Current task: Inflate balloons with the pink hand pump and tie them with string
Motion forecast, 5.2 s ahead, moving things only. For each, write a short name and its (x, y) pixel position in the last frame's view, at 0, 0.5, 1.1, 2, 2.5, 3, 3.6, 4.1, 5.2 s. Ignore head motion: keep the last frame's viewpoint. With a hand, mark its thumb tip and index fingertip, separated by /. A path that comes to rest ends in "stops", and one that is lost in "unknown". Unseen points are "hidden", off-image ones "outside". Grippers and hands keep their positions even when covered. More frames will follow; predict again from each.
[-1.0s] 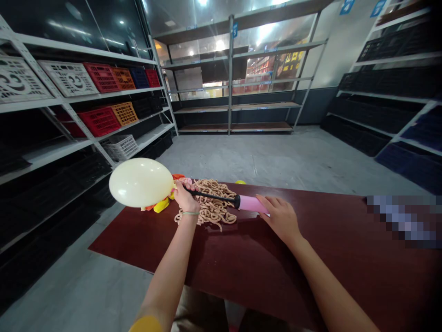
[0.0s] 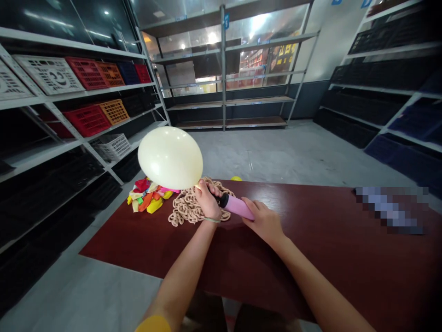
pink hand pump with black nozzle: (233, 205) (234, 203) (229, 205) (231, 201) (231, 204) (230, 204) (227, 207) (229, 202) (244, 207)
pale yellow balloon: (171, 159) (126, 177) (162, 171) (168, 163) (148, 175) (162, 164) (136, 170) (176, 158) (190, 155)
left hand: (203, 178)/(209, 187) (170, 174)/(175, 184) (198, 179)/(203, 187) (202, 176)/(208, 178) (177, 174)/(178, 180) (200, 174)/(204, 183) (169, 176)/(170, 184) (203, 177)/(208, 185) (188, 185)/(187, 195)
right hand: (245, 215)/(241, 198) (252, 210)/(246, 195) (245, 214)/(241, 198) (242, 213)/(241, 198) (248, 212)/(243, 198) (242, 215)/(241, 201) (245, 216)/(240, 201) (242, 214)/(243, 199) (257, 214)/(252, 198)

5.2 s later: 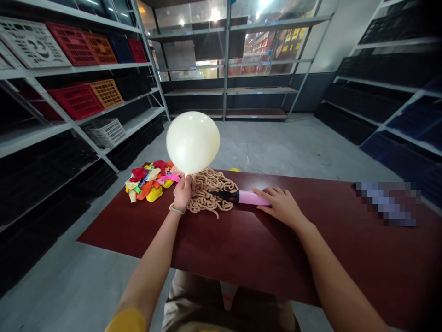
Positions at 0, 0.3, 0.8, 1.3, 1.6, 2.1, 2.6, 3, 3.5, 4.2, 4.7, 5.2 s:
pink hand pump with black nozzle: (247, 197) (246, 198) (246, 197) (233, 199) stops
pale yellow balloon: (193, 142) (195, 149) (209, 146) (207, 151) (210, 158) (228, 160) (233, 150) (227, 153) (224, 162) (232, 167) stops
piece of beige string: hidden hidden hidden hidden hidden hidden hidden hidden hidden (220, 187) (196, 145) (200, 173)
left hand: (190, 174)/(189, 184) (195, 178)/(197, 188) (197, 180)/(198, 190) (203, 183)/(205, 190) (202, 182)/(203, 193) (203, 180)/(203, 192) (207, 183)/(208, 186) stops
right hand: (259, 204)/(254, 189) (257, 206)/(254, 188) (256, 206)/(253, 188) (219, 187)/(200, 182) (206, 179)/(192, 177) (212, 180)/(201, 180) (217, 178)/(203, 177) (217, 185)/(202, 182) (221, 217)/(214, 217) (228, 169)/(228, 169) (196, 108)/(203, 110) (204, 163)/(203, 163)

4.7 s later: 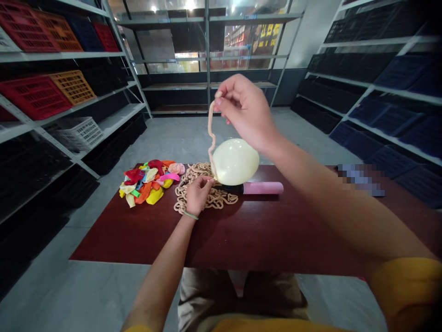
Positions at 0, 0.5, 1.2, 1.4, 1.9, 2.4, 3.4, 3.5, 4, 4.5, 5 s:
pale yellow balloon: (235, 161) (235, 160) (228, 158) (223, 153) (195, 147) (212, 152) (209, 154) (210, 155) (217, 157) (235, 164) (234, 165)
piece of beige string: (211, 138) (209, 169) (216, 172) (211, 171) (207, 172) (211, 171) (211, 170) (211, 170) (209, 173) (211, 177) (201, 177)
left hand: (214, 180)/(213, 181) (211, 180)/(212, 179) (207, 176)/(207, 176) (202, 174)/(200, 175) (201, 173)/(199, 175) (197, 171)/(197, 174) (210, 178)/(212, 179) (210, 177)/(212, 180) (209, 176)/(210, 184) (214, 183)/(215, 189) (213, 180)/(214, 191)
right hand: (213, 97)/(218, 101) (213, 158)/(212, 158) (227, 171)/(228, 172) (224, 171)/(224, 171) (214, 168)/(215, 170) (224, 167)/(224, 166) (215, 158)/(214, 160) (215, 159)/(214, 160) (221, 171)/(221, 170) (204, 172)/(203, 170) (195, 169)/(189, 166)

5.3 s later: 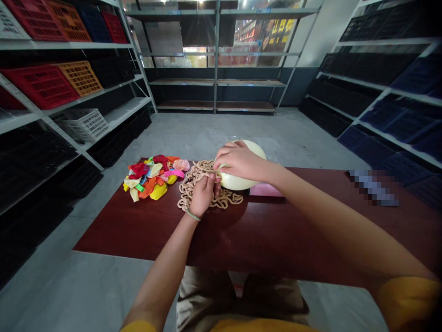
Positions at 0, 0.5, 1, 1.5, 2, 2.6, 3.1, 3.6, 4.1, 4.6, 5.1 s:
pale yellow balloon: (243, 165) (236, 160) (229, 155) (230, 155) (233, 157) (229, 156) (225, 157) (231, 157) (234, 157) (237, 159) (240, 160)
piece of beige string: (215, 174) (213, 178) (214, 176) (225, 180) (220, 183) (222, 190) (222, 191) (223, 189) (222, 183) stops
left hand: (215, 174)/(220, 182) (213, 172)/(216, 180) (222, 177)/(219, 179) (229, 187)/(228, 189) (225, 187)/(222, 188) (221, 188)/(221, 186) (224, 191)/(222, 188) (223, 189)/(224, 186) (223, 183)/(223, 184) stops
right hand: (220, 168)/(217, 172) (218, 170)/(215, 169) (231, 178)/(228, 179) (235, 184)/(230, 182) (233, 188)/(231, 187) (234, 185)/(232, 186) (230, 189)/(229, 189) (236, 184)/(237, 186) (239, 183)/(237, 183) (234, 189)/(237, 188) (239, 188)/(241, 193)

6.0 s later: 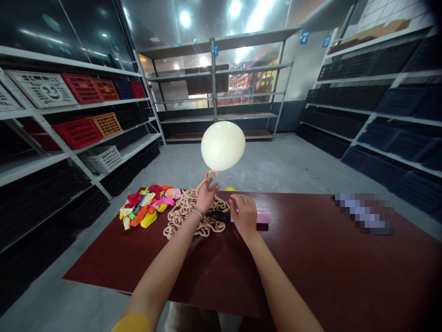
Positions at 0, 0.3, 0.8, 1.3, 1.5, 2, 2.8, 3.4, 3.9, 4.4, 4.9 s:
pink hand pump with black nozzle: (258, 217) (258, 217) (258, 217) (258, 217) (258, 217) (258, 217) (238, 216) (227, 215) (226, 215) (225, 216) (220, 216)
pale yellow balloon: (223, 146) (228, 174) (228, 174) hidden hidden hidden hidden hidden hidden hidden hidden
piece of beige string: (207, 178) (220, 192) (220, 192) hidden hidden hidden hidden hidden hidden hidden hidden
bright pink balloon: (164, 202) (164, 202) (164, 202) (164, 202) (167, 204) (176, 200) (189, 201) (177, 199) (177, 199) (183, 201) (184, 202)
left hand: (218, 184)/(213, 175) (210, 191)/(211, 187) (167, 210)/(168, 206) (167, 203)/(170, 198) (166, 202)/(168, 200) (181, 197)/(182, 201) (193, 201)/(197, 201) (183, 196)/(186, 193) (190, 197)/(190, 194) (196, 198)/(195, 193) (196, 199)/(200, 199)
right hand: (232, 201)/(231, 197) (229, 202)/(227, 201) (207, 220)/(204, 218) (197, 231)/(191, 228) (197, 231)/(191, 227) (209, 214)/(206, 215) (246, 223)/(241, 210) (235, 224)/(232, 208) (233, 225)/(231, 209) (232, 225)/(230, 209) (228, 227)/(226, 210)

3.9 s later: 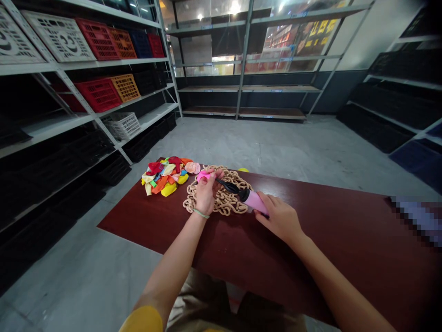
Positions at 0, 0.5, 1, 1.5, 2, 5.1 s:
pink hand pump with black nozzle: (253, 199) (253, 200) (249, 200) (239, 199) (240, 200) (245, 197)
bright pink balloon: (204, 174) (210, 177) (213, 179) (198, 180) (196, 177) (180, 157)
left hand: (214, 173)/(213, 170) (222, 176)/(219, 170) (222, 177)/(226, 177) (208, 173)/(214, 172) (206, 173)/(214, 170) (201, 161)/(200, 167)
right hand: (258, 209)/(258, 193) (257, 209)/(257, 192) (253, 211)/(253, 193) (243, 212)/(245, 192) (243, 212)/(246, 196) (253, 209)/(256, 195)

